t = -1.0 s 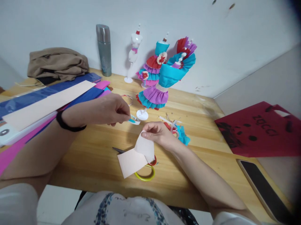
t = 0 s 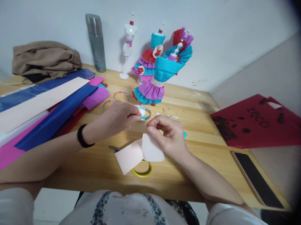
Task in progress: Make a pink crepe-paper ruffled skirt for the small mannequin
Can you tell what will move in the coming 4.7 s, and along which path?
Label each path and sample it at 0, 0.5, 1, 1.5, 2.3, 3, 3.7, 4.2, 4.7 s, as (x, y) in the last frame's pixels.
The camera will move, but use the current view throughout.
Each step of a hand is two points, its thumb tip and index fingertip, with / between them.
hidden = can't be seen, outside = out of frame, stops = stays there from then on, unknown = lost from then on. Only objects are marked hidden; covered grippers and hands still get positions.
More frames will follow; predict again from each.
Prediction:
thin white tape roll with a turquoise scrap: (142, 114) (144, 114) (142, 114) (144, 114) (144, 117) (145, 114) (145, 111) (140, 116) (139, 127)
left hand: (137, 116)/(135, 124) (141, 117)/(136, 125) (140, 118)/(136, 125) (141, 118)/(140, 123) (144, 119)/(142, 127) (140, 117)/(143, 122) (138, 115)/(140, 118) (141, 117)/(146, 114) (116, 112)/(114, 132)
right hand: (145, 126)/(148, 130) (150, 119)/(150, 123) (146, 124)/(148, 129) (147, 122)/(150, 125) (147, 119)/(151, 122) (150, 118)/(153, 122) (152, 117)/(152, 110) (146, 122)/(149, 125) (150, 131)/(151, 131)

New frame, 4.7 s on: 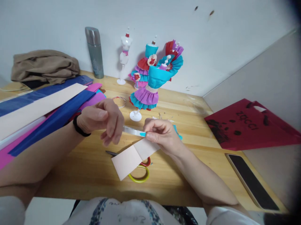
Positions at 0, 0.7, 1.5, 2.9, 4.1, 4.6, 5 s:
thin white tape roll with a turquoise scrap: (134, 131) (137, 116) (148, 132) (142, 126) (136, 123) (135, 123) (134, 122)
left hand: (112, 117)/(109, 136) (150, 132)/(141, 129) (146, 143)/(143, 145) (134, 129)/(125, 132) (131, 126)/(120, 126) stops
right hand: (144, 135)/(146, 135) (143, 126)/(143, 127) (160, 131)/(152, 126) (165, 114)/(164, 115) (162, 134)/(167, 135) stops

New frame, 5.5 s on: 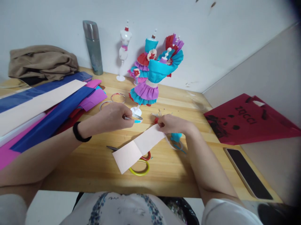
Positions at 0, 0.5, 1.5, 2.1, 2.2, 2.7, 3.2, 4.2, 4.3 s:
pale pink crepe-paper strip: (140, 146) (140, 143) (146, 140) (145, 142) (145, 142) (144, 142) (140, 137) (149, 153) (152, 153)
thin white tape roll with a turquoise scrap: (133, 117) (134, 116) (135, 113) (139, 116) (140, 115) (139, 114) (136, 107) (137, 112) (137, 113)
right hand: (162, 129)/(163, 131) (161, 120)/(163, 123) (145, 125)/(150, 121) (139, 128)/(146, 128) (139, 127)/(146, 128) (139, 124)/(145, 124) (143, 119)/(146, 120) (151, 130)/(153, 129) (149, 132)/(153, 133)

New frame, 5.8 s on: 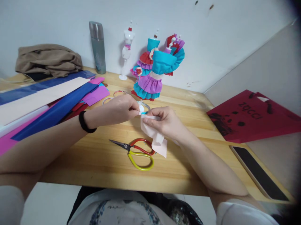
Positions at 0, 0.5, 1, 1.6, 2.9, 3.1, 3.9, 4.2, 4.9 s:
pale pink crepe-paper strip: (157, 135) (155, 134) (154, 133) (156, 130) (155, 132) (155, 132) (152, 135) (152, 132) (152, 131)
thin white tape roll with a turquoise scrap: (142, 109) (142, 110) (142, 109) (140, 107) (143, 108) (141, 108) (133, 112) (138, 109) (139, 101)
left hand: (135, 113)/(127, 114) (135, 114)/(128, 117) (140, 114)/(130, 117) (136, 111)/(128, 111) (139, 114)/(138, 120) (139, 114)/(139, 119) (135, 99)/(143, 98) (139, 105)/(144, 102) (139, 111)/(135, 119)
right hand: (142, 120)/(148, 126) (142, 118)/(148, 124) (142, 117)/(149, 124) (146, 115)/(152, 120) (147, 115)/(149, 118) (148, 116)/(149, 118) (143, 122)/(146, 123) (145, 116)/(148, 118) (145, 114)/(145, 111)

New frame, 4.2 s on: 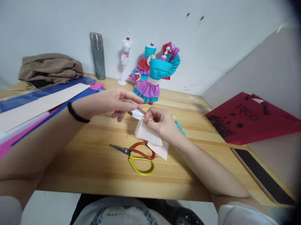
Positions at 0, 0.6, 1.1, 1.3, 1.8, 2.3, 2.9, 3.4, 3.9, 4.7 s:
pale pink crepe-paper strip: (152, 136) (151, 135) (151, 134) (150, 131) (147, 134) (147, 133) (147, 135) (146, 134) (144, 135) (142, 134)
thin white tape roll with a turquoise scrap: (137, 114) (138, 106) (137, 109) (137, 110) (137, 113) (139, 112) (138, 114) (138, 112) (136, 111) (137, 115)
left hand: (138, 109)/(143, 107) (139, 115)/(135, 123) (135, 117)/(132, 127) (132, 117)/(132, 125) (132, 119)/(131, 125) (134, 120)/(132, 126) (134, 125)/(132, 129) (137, 118)/(132, 127) (133, 117)/(125, 123) (131, 123)/(130, 129)
right hand: (145, 120)/(147, 122) (145, 118)/(144, 115) (145, 115)/(149, 111) (145, 115)/(149, 116) (141, 122)/(144, 123) (142, 119)/(148, 121) (140, 123)/(143, 123) (140, 122)/(142, 121) (139, 123)/(138, 111) (139, 121)/(147, 126)

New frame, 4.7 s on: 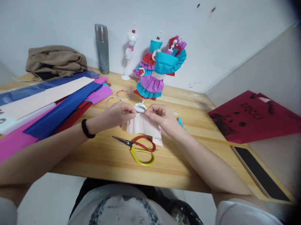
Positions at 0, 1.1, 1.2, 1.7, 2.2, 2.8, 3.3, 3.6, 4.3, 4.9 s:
pale pink crepe-paper strip: (144, 126) (144, 132) (144, 132) (143, 131) (143, 130) (145, 134) (144, 136) (145, 136) (145, 131) (142, 132)
thin white tape roll with a turquoise scrap: (140, 109) (140, 115) (140, 115) (137, 113) (138, 115) (138, 116) (136, 116) (135, 115) (134, 114) (135, 116)
left hand: (134, 117)/(132, 122) (139, 121)/(141, 123) (138, 121)/(140, 123) (137, 120)/(139, 122) (138, 122)/(139, 124) (138, 123)/(138, 127) (139, 124)/(135, 130) (138, 124)/(132, 131) (138, 121)/(133, 128) (139, 122)/(135, 129)
right hand: (142, 113)/(149, 119) (142, 123)/(147, 126) (142, 123)/(147, 125) (143, 124)/(142, 126) (143, 123)/(145, 122) (139, 124)/(144, 125) (138, 126)/(141, 124) (139, 126)/(139, 117) (142, 122)/(147, 125) (142, 125)/(141, 126)

